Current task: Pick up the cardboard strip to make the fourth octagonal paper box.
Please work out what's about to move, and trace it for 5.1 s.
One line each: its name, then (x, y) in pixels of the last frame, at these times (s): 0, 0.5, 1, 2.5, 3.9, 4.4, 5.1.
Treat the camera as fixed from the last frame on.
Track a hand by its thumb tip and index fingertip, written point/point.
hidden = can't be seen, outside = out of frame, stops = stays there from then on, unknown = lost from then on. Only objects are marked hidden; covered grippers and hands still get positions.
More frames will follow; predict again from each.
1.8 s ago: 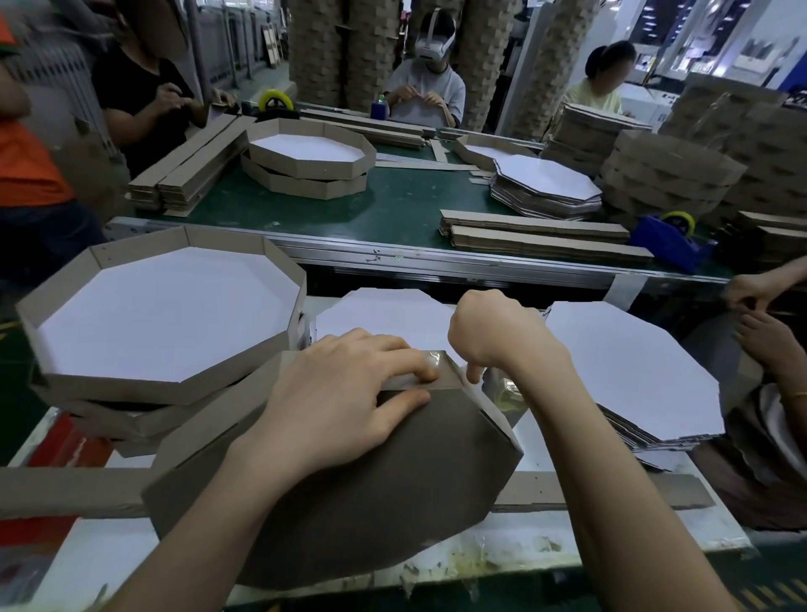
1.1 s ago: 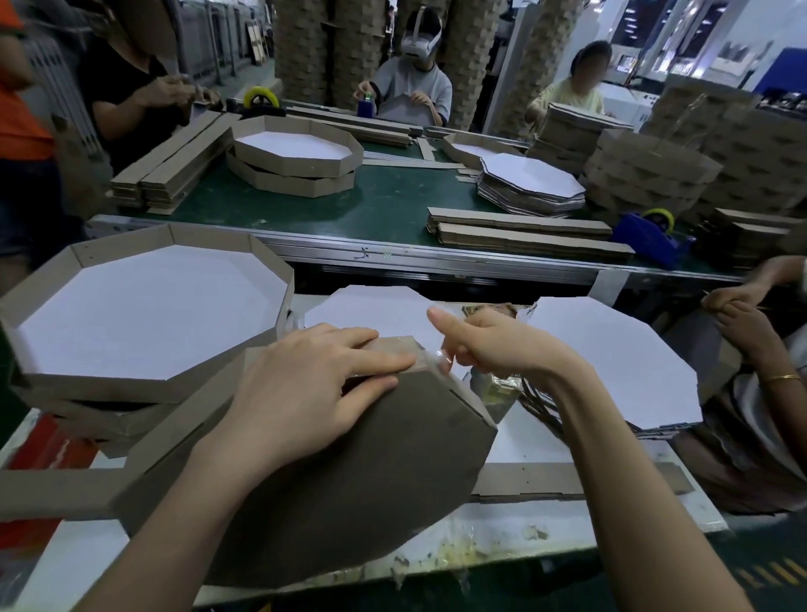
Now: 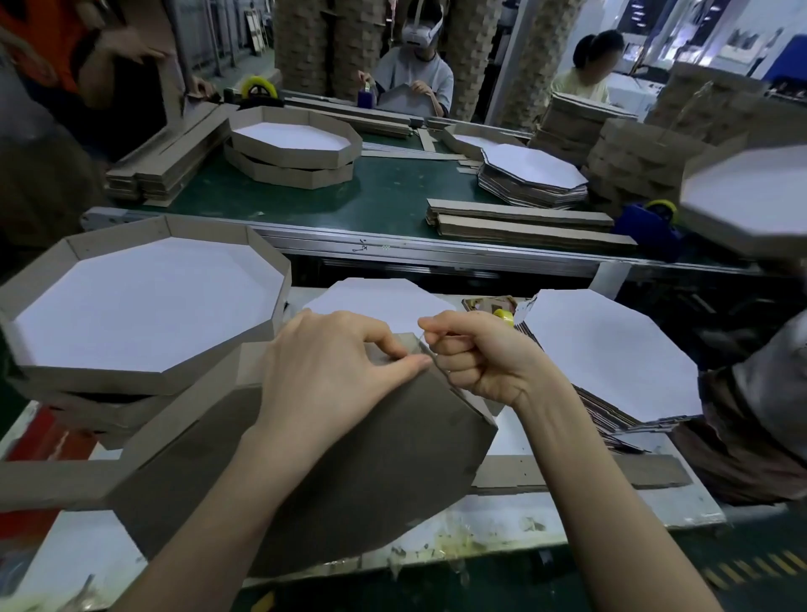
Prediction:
octagonal cardboard box: (313, 454) (319, 451) (321, 451) (310, 458) (272, 453) (250, 469) (285, 462)
left hand: (430, 351)/(403, 360) (418, 365)/(412, 363) (420, 366)/(414, 364) (331, 370)/(323, 331) (303, 454)/(273, 346) (311, 432)/(301, 272) (375, 396)/(359, 353)
right hand: (417, 325)/(437, 341) (433, 342)/(448, 362) (433, 347)/(448, 372) (329, 420)/(330, 313) (433, 408)/(433, 307) (354, 435)/(366, 366) (383, 406)/(382, 345)

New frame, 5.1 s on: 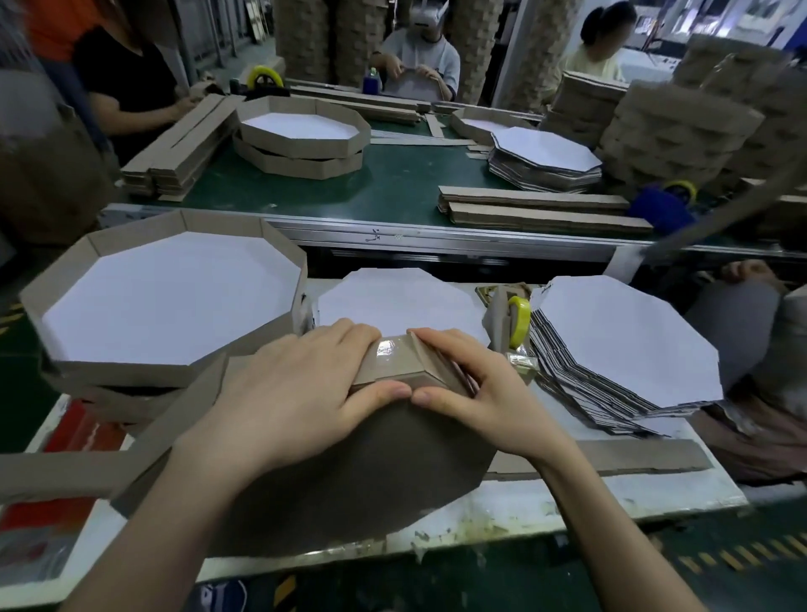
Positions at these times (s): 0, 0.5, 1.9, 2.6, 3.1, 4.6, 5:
octagonal cardboard box: (322, 448) (344, 431) (363, 403) (355, 409) (350, 417) (338, 428) (339, 427)
left hand: (409, 383)/(387, 341) (443, 374)/(399, 336) (441, 315)/(416, 343) (433, 304)/(402, 335) (363, 277)/(365, 268) (441, 400)/(401, 314) (441, 395)/(383, 305)
right hand: (413, 393)/(410, 334) (432, 386)/(426, 332) (521, 365)/(521, 364) (487, 280)/(489, 257) (401, 379)/(435, 245) (432, 331)/(412, 304) (411, 296)/(385, 257)

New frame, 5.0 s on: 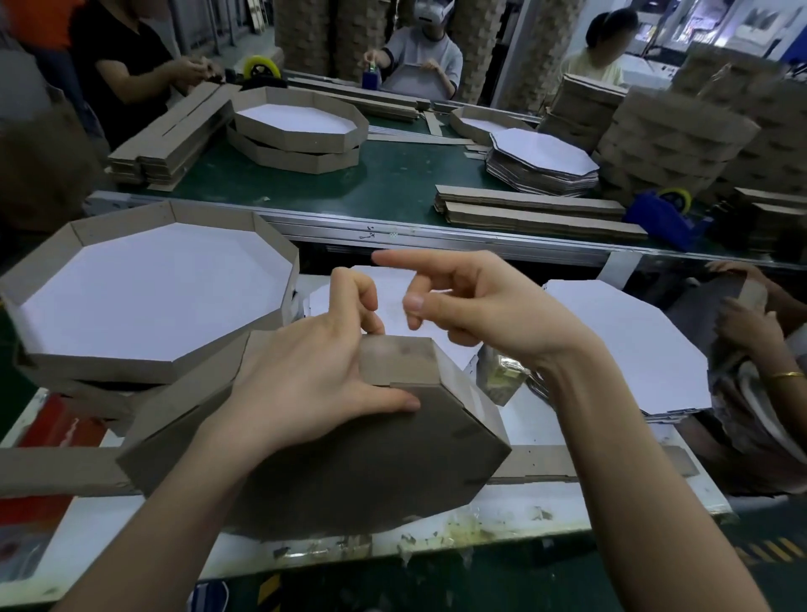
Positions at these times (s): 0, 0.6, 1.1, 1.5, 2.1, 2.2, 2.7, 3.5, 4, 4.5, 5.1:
left hand: (429, 404)/(372, 308) (424, 401)/(373, 310) (400, 320)/(409, 334) (388, 309)/(411, 306) (395, 325)/(400, 323) (395, 326)/(398, 326) (395, 326)/(395, 325) (424, 409)/(388, 317) (419, 410)/(375, 331) (418, 414)/(374, 337) (427, 409)/(381, 335)
right hand: (401, 300)/(375, 258) (410, 307)/(384, 278) (412, 308)/(387, 263) (407, 311)/(380, 256) (405, 309)/(376, 259) (404, 313)/(375, 265) (414, 311)/(418, 319) (404, 327)/(420, 345) (384, 340)/(422, 342) (397, 339)/(426, 369) (418, 338)/(431, 359)

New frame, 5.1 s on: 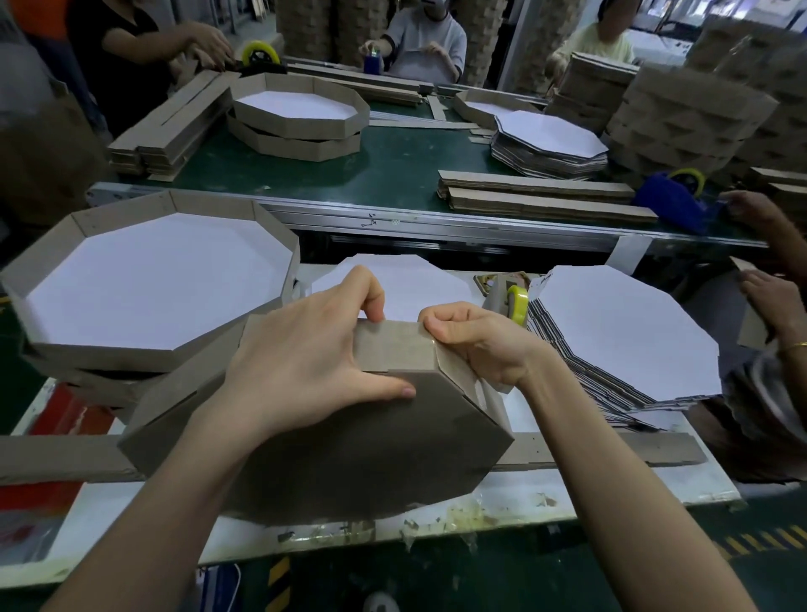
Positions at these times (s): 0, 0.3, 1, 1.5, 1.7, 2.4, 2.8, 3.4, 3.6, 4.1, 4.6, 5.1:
octagonal cardboard box: (322, 423) (327, 410) (344, 394) (344, 390) (341, 388) (316, 419) (263, 451) (318, 453) (322, 450) (329, 446) stops
left hand: (422, 393)/(375, 320) (416, 378)/(422, 312) (424, 346)/(414, 298) (423, 338)/(403, 290) (424, 337)/(401, 287) (266, 407)/(250, 314) (300, 436)/(282, 341) (407, 427)/(383, 333) (412, 420)/(386, 320) (394, 315)/(394, 323) (392, 308)/(389, 317) (441, 401)/(431, 298)
right hand: (415, 323)/(428, 343) (485, 290)/(469, 288) (522, 333)/(520, 330) (517, 384)/(521, 392) (519, 364)/(515, 366) (379, 363)/(393, 223) (442, 420)/(450, 267) (442, 326)/(426, 324) (429, 322)/(418, 316) (416, 332)/(396, 331) (422, 307)/(434, 322) (441, 335)/(458, 353)

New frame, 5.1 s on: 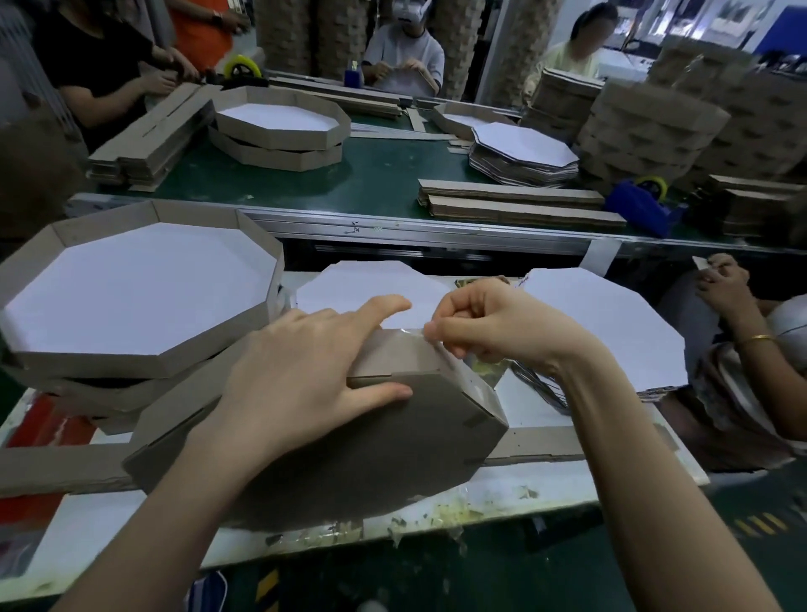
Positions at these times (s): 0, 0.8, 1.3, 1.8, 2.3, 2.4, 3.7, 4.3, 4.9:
octagonal cardboard box: (322, 432) (323, 432) (335, 421) (359, 398) (362, 388) (357, 391) (328, 415) (330, 420) (334, 420)
left hand: (420, 387)/(410, 294) (415, 382)/(414, 330) (420, 373)/(421, 330) (428, 344)/(433, 300) (426, 332)/(428, 288) (422, 329)/(421, 288) (394, 295)/(377, 295) (385, 295)/(376, 312) (408, 359)/(379, 308)
right hand: (421, 329)/(437, 346) (414, 326)/(407, 354) (422, 335)/(431, 362) (497, 352)/(497, 350) (498, 338)/(499, 341) (502, 333)/(502, 341) (401, 280)/(393, 288) (392, 288)/(384, 291) (432, 289)/(446, 310)

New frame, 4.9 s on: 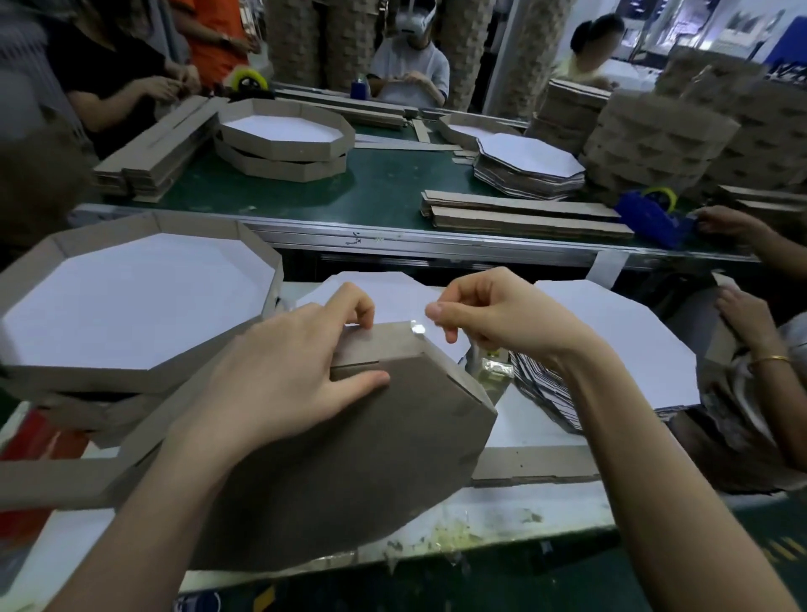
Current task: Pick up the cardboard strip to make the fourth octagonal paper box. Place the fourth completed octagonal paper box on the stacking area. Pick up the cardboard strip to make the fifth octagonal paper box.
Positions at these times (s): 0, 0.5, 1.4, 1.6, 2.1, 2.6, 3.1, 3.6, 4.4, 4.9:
octagonal cardboard box: (315, 448) (311, 448) (309, 456) (305, 469) (220, 227) (38, 200) (130, 243) (133, 266) (113, 272) (117, 269)
left hand: (394, 383)/(366, 328) (392, 381)/(371, 325) (387, 386)/(407, 358) (359, 413)/(371, 375) (9, 68)/outside outside outside outside (210, 349)/(210, 333) (213, 327)/(226, 309)
right hand: (424, 307)/(438, 329) (392, 334)/(417, 347) (418, 368)/(397, 357) (421, 453)/(394, 397) (287, 208)/(332, 149) (103, 184)/(168, 205) (284, 256)/(270, 258) (282, 275)/(281, 279) (311, 275)/(308, 282) (342, 385)/(339, 364)

